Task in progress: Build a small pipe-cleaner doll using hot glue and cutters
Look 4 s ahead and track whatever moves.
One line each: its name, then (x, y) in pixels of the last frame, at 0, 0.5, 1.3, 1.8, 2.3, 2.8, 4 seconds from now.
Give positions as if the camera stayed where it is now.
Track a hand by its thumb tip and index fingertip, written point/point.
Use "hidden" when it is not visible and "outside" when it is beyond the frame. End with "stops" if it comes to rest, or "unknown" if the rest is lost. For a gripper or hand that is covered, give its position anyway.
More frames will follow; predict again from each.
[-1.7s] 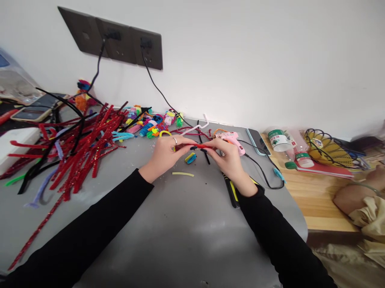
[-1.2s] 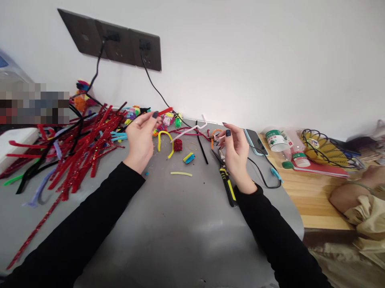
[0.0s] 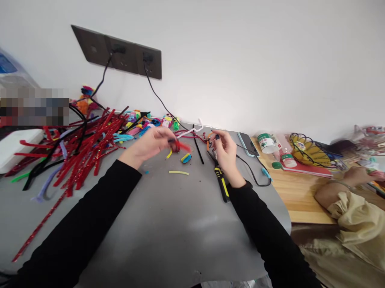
short folded red pipe cleaner: (182, 146) (174, 119) (192, 144) (190, 131) (184, 134) (189, 136) (188, 133)
left hand: (177, 143)/(171, 141) (168, 123)/(163, 127) (187, 144)/(186, 142) (186, 130)/(189, 128) (183, 134)/(188, 134) stops
right hand: (216, 139)/(212, 133) (214, 138)/(209, 132) (192, 146)/(185, 144) (195, 132)/(188, 131) (192, 136)/(186, 136) stops

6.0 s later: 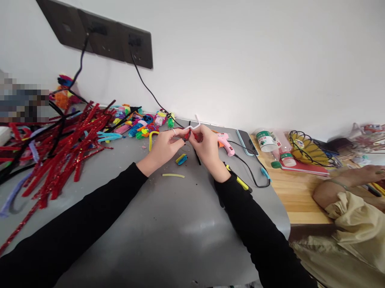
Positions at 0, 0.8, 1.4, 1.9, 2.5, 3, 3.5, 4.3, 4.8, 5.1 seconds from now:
short folded red pipe cleaner: (187, 136) (183, 130) (178, 126) (180, 130) stops
pink hot glue gun: (224, 142) (224, 142) (220, 138) (219, 118) (206, 119) (204, 120) (204, 120) (205, 121) (207, 119) (208, 120)
left hand: (183, 141)/(192, 133) (177, 129)/(183, 130) (181, 127)/(177, 124) (184, 134)/(176, 129) (182, 134)/(179, 130) (182, 133)/(178, 130) (181, 134)/(177, 131) (179, 134)/(177, 130) (178, 134)/(176, 130) (176, 134)/(176, 130)
right hand: (191, 133)/(194, 138) (189, 135)/(184, 128) (221, 147)/(224, 146) (219, 128)/(226, 120) (209, 132)/(212, 120) (208, 131)/(210, 121) (208, 132)/(209, 120) (210, 131)/(212, 120) (212, 131)/(214, 120) (213, 130)/(215, 119)

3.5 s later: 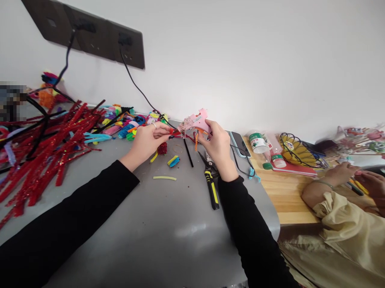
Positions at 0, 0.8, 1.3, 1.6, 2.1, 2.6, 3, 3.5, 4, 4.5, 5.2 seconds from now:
short folded red pipe cleaner: (175, 134) (174, 133) (174, 132) (174, 132) (173, 130) (179, 136) (179, 138) (178, 134) (179, 138) (179, 137) (179, 140)
pink hot glue gun: (197, 122) (197, 122) (200, 121) (201, 121) (212, 124) (215, 139) stops
left hand: (173, 136)/(170, 132) (171, 135)/(170, 132) (170, 135)/(169, 132) (168, 135)/(168, 132) (170, 133)/(169, 129) (173, 135)/(177, 136) (175, 137)/(179, 138) (176, 137)/(179, 134) (176, 137)/(178, 136) stops
right hand: (201, 133)/(202, 122) (203, 132)/(205, 122) (205, 132)/(207, 122) (206, 132)/(208, 121) (213, 132)/(217, 129) (180, 142)/(184, 126) (180, 141)/(177, 136) (180, 140)/(183, 131) (184, 138)/(182, 134) (184, 139)/(182, 136) (180, 142)/(177, 139)

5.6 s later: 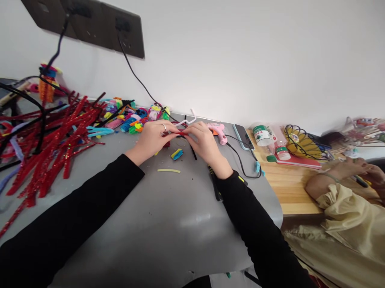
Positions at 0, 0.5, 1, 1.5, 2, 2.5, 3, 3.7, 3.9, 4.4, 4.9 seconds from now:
short folded red pipe cleaner: (182, 133) (182, 134) (182, 133) (181, 134) (182, 134) (182, 134) (182, 135) (182, 134) (181, 131) (176, 128) (176, 143)
right hand: (183, 134)/(180, 136) (183, 135)/(181, 138) (184, 134)/(180, 134) (184, 134)/(182, 138) (183, 135)/(180, 136) (183, 135)/(182, 138) (184, 135)/(182, 138) (185, 135)/(181, 135) (183, 136)/(178, 131) (188, 130)/(185, 125) (214, 135)/(221, 134)

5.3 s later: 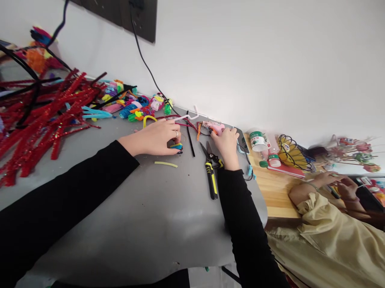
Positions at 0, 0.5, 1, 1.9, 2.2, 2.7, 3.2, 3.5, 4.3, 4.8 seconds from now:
pink hot glue gun: (217, 128) (220, 113) (206, 114) (203, 116) (203, 116) (203, 115) (204, 115) (204, 115) (206, 115) (212, 127)
blue and yellow pipe-cleaner piece: (177, 147) (180, 133) (177, 125) (178, 127) (177, 126) (177, 126) (176, 124) (175, 123) (174, 120) (179, 124)
left hand: (180, 150)/(175, 146) (182, 137)/(180, 131) (178, 128)/(178, 122) (176, 130)/(178, 122) (176, 130)/(178, 122) (177, 130)/(177, 122) (175, 127)/(176, 121) (174, 126)/(175, 121) (172, 124)/(173, 119) (179, 129)/(183, 113)
right hand: (213, 133)/(220, 133) (217, 122)/(227, 119) (202, 124)/(212, 117) (203, 126)/(211, 121) (203, 126)/(210, 121) (204, 126)/(211, 122) (206, 126)/(212, 122) (208, 127)/(213, 122) (209, 126)/(214, 122) (211, 131)/(216, 134)

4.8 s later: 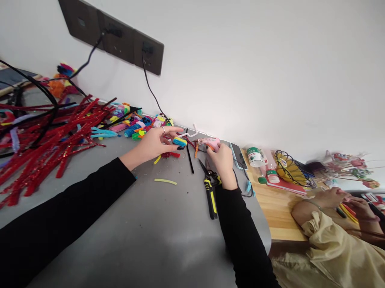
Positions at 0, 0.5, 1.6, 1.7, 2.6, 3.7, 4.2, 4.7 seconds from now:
short folded red pipe cleaner: (174, 154) (174, 154) (174, 154) (174, 154) (174, 154) (174, 154) (179, 152) (190, 138)
blue and yellow pipe-cleaner piece: (179, 142) (180, 143) (179, 142) (179, 143) (180, 145) (180, 134) (177, 131) (182, 139)
left hand: (179, 147)/(183, 132) (183, 151)/(188, 137) (184, 150)/(186, 137) (185, 151)/(185, 138) (184, 153)/(180, 141) (182, 136)/(177, 131) (179, 131)/(175, 128) (186, 143)/(184, 136)
right hand: (210, 148)/(214, 150) (235, 128)/(200, 128) (207, 137)/(206, 146) (206, 137)/(205, 146) (186, 152)/(188, 142) (188, 147)/(186, 140) (181, 153)/(178, 154) (192, 141)/(191, 139)

